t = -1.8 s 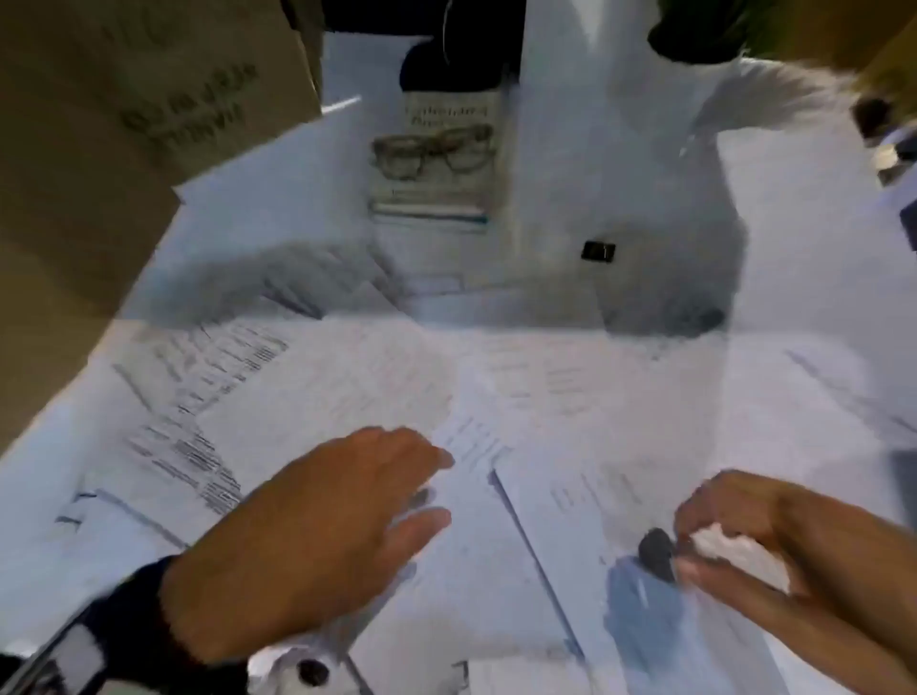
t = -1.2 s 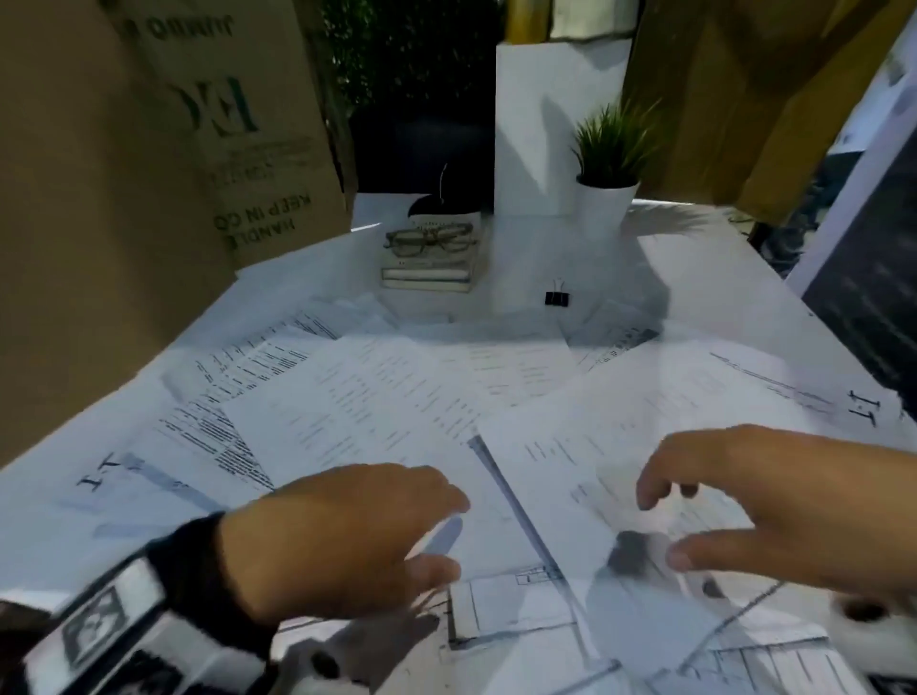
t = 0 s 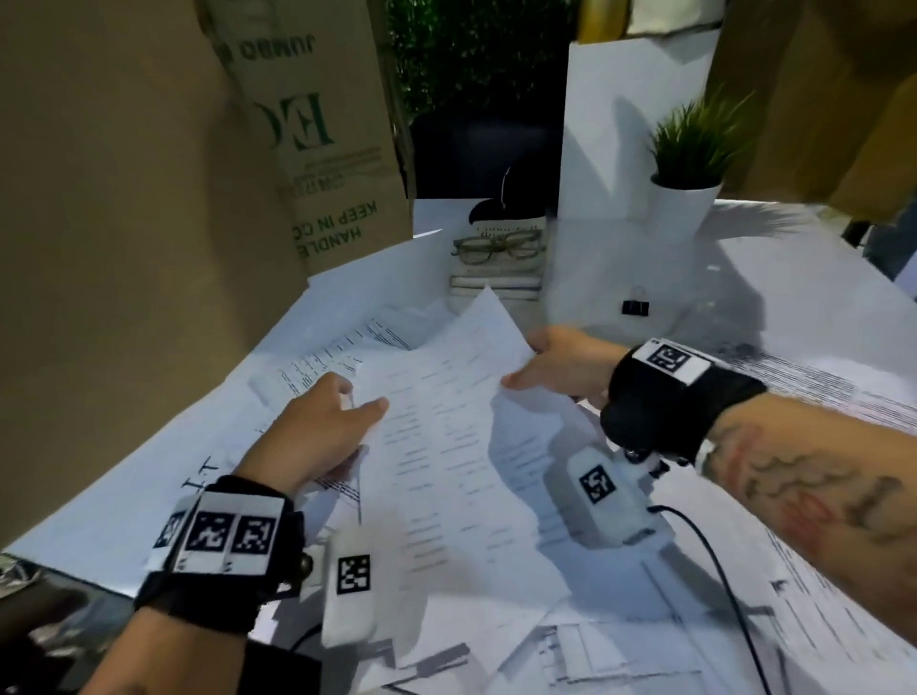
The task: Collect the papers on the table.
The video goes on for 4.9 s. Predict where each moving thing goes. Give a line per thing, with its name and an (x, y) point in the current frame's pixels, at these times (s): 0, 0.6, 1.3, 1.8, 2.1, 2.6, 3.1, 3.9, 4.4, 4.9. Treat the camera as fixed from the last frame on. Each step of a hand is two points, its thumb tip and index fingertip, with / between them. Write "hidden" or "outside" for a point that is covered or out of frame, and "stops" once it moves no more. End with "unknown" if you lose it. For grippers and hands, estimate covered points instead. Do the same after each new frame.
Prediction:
stack of printed white papers: (458, 473) (491, 221) (542, 307) (532, 324) (449, 335) (415, 467) (507, 206) (610, 248) (575, 440) (563, 495)
left hand: (382, 397)/(358, 395) (392, 278)/(356, 255) (466, 316)/(463, 298) (457, 308)/(467, 309) (381, 395)/(423, 362) (415, 532)/(466, 520) (357, 318)/(309, 289) (507, 306)/(507, 290) (510, 406)/(533, 392) (503, 474)/(489, 445)
right hand: (504, 381)/(504, 376) (569, 234)/(566, 188) (610, 307)/(622, 252) (589, 307)/(596, 279) (464, 245)/(459, 225) (415, 418)/(407, 387) (605, 196)/(618, 127) (734, 306)/(722, 273) (655, 385)/(649, 385) (632, 467)/(641, 421)

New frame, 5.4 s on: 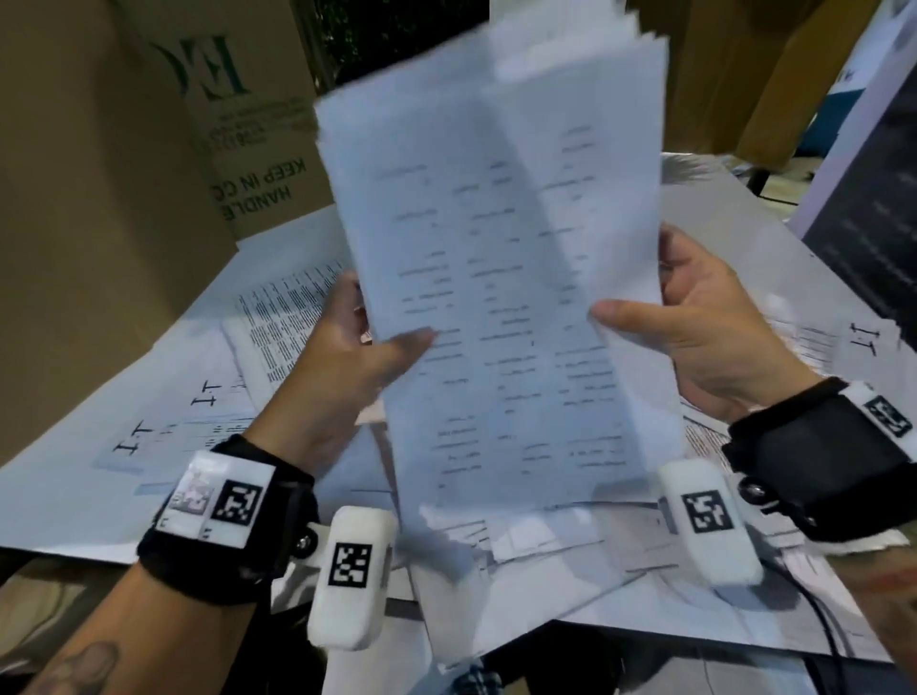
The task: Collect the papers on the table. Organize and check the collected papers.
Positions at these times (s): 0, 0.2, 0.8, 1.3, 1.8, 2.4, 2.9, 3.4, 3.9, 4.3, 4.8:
stack of printed white papers: (509, 294) (541, 211) (649, 232) (789, 335) (740, 376) (829, 153) (699, 215) (673, 396) (670, 352) (748, 144) (590, 232)
left hand: (433, 336)/(399, 282) (407, 234)/(340, 167) (556, 251)/(584, 222) (808, 407)/(820, 406) (762, 424)/(803, 429) (729, 234)/(632, 222) (617, 263)/(575, 216) (598, 359)/(613, 341) (609, 358)/(562, 326) (577, 214)/(556, 170) (499, 264)/(505, 234)
right hand: (598, 313)/(608, 229) (656, 228)/(666, 154) (716, 222)/(702, 188) (792, 297)/(805, 295) (744, 336)/(760, 321) outside (783, 276)/(762, 251) (724, 346)/(725, 355) (738, 326)/(733, 302) (872, 179)/outside (656, 244)/(650, 207)

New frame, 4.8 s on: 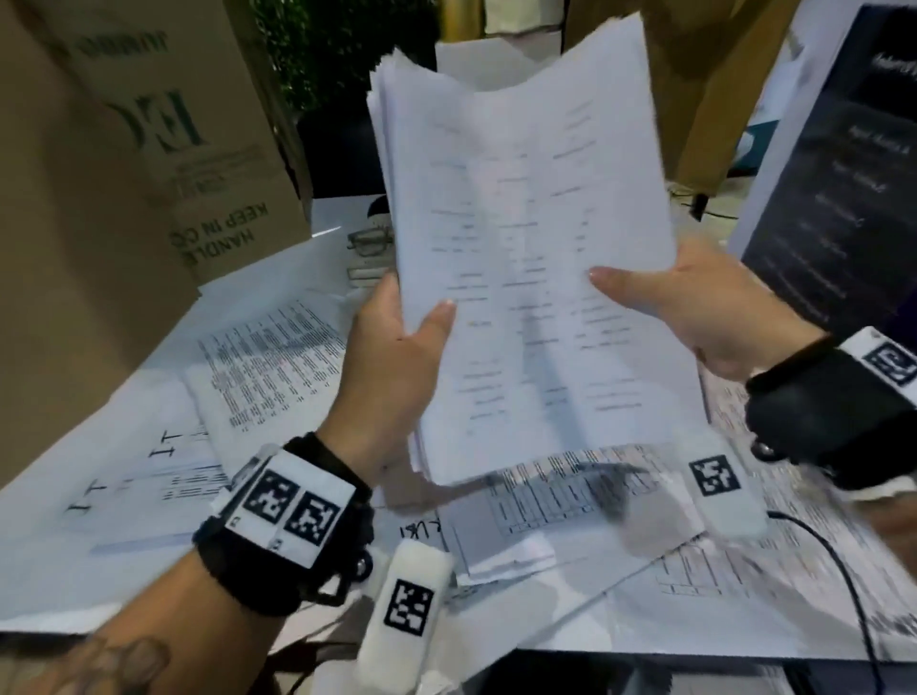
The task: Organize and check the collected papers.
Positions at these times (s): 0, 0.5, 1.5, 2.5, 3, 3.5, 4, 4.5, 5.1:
stack of printed white papers: (530, 265) (273, 375) (259, 240) (414, 245) (448, 160) (493, 249) (474, 254) (477, 272) (455, 267)
left hand: (447, 300)/(451, 271) (206, 393)/(226, 379) (188, 304)/(140, 272) (347, 286)/(341, 260) (370, 255)/(352, 232) (439, 323)/(412, 287) (397, 252)/(375, 216) (399, 235)/(401, 212) (373, 285)/(384, 273)
right hand: (592, 273)/(584, 240) (323, 331)/(347, 332) (344, 269)/(346, 231) (482, 286)/(488, 255) (500, 253)/(506, 210) (545, 304)/(599, 222) (557, 238)/(551, 203) (464, 86)/outside (490, 286)/(502, 257)

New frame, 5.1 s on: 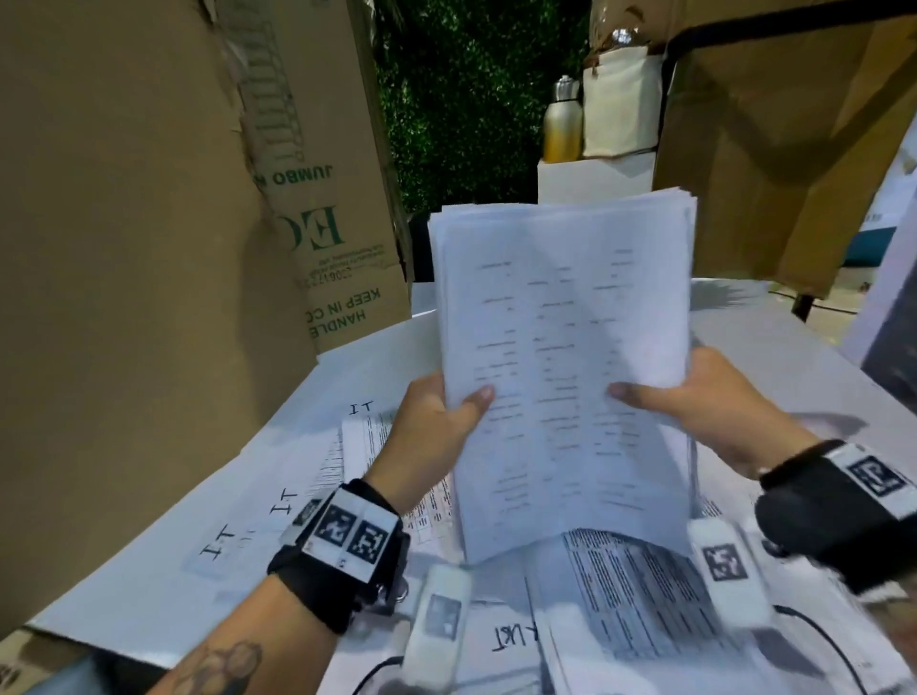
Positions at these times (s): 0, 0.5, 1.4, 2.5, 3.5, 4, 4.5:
stack of printed white papers: (566, 373) (417, 473) (493, 359) (622, 531) (696, 342) (527, 388) (405, 485)
left hand: (488, 382)/(498, 371) (366, 462)/(377, 462) (447, 399)/(452, 388) (546, 504)/(534, 485) (594, 363)/(596, 339) (521, 446)/(531, 434) (429, 507)/(450, 487)
right hand: (602, 395)/(611, 365) (459, 444)/(472, 436) (538, 372)/(548, 361) (669, 486)/(679, 478) (808, 351)/(854, 293) (596, 356)/(601, 341) (421, 449)/(429, 419)

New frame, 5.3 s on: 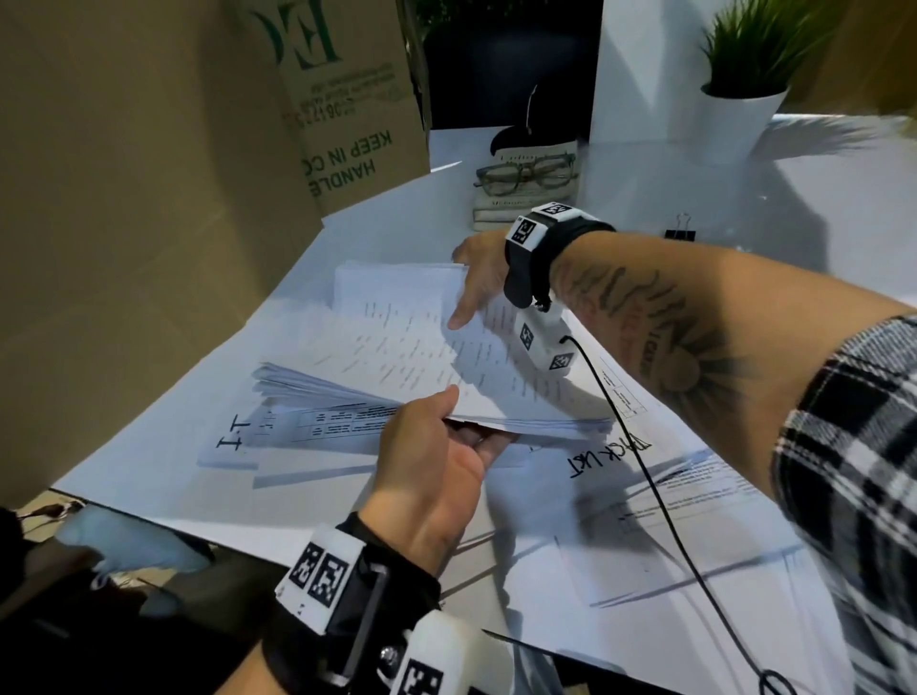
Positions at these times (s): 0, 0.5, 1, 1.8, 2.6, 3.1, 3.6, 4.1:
stack of printed white papers: (423, 358) (430, 360) (433, 365) (456, 245) (830, 94) (791, 120) (553, 212) (400, 330)
left hand: (465, 391)/(475, 364) (426, 375)/(429, 354) (346, 336)/(354, 338) (427, 275)/(421, 254) (678, 146)/(673, 83) (623, 150)/(589, 98) (528, 295)/(541, 267) (412, 378)/(421, 361)
right hand: (447, 328)/(460, 294) (449, 326)/(462, 298) (453, 326)/(460, 298) (541, 229)/(541, 192) outside outside (650, 155)/(662, 152) (424, 281)/(429, 254)

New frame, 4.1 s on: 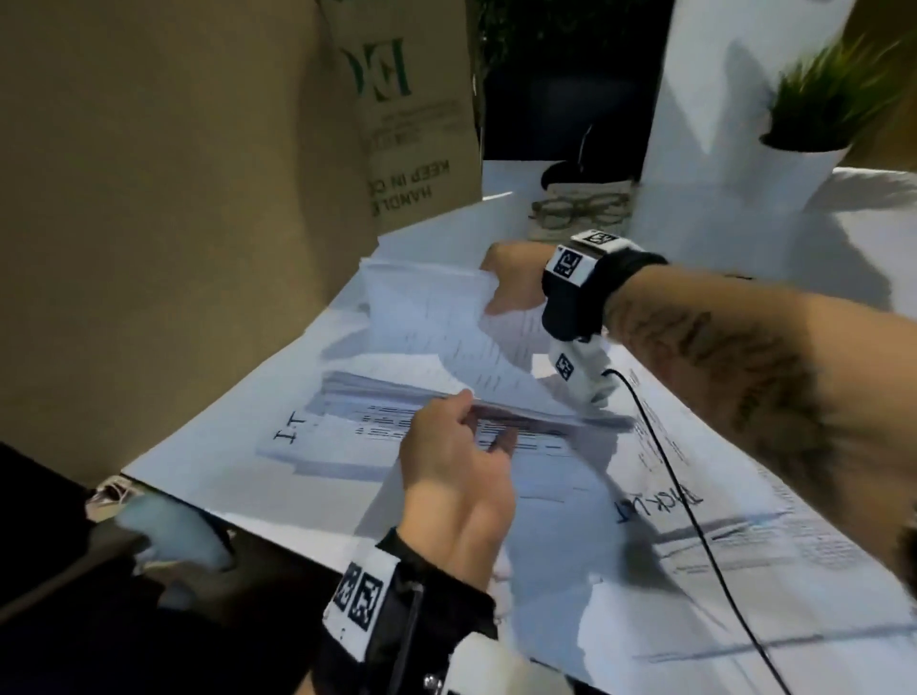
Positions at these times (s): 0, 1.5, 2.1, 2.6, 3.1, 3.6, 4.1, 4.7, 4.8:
stack of printed white papers: (458, 351) (625, 267) (462, 402) (461, 408) (462, 406) (507, 339) (913, 218) (840, 258) (817, 266)
left hand: (473, 399)/(484, 384) (573, 330)/(583, 309) (499, 443)/(523, 425) (502, 443)/(521, 419) (499, 444)/(515, 418) (509, 432)/(514, 403) (677, 309)/(632, 290) (678, 342)/(667, 303) (673, 357)/(654, 322)
right hand: (482, 306)/(487, 279) (720, 271)/(722, 229) (489, 350)/(495, 334) (493, 352)/(501, 338) (473, 351)/(470, 332) (558, 287)/(561, 267) outside outside (889, 366)/(886, 333)

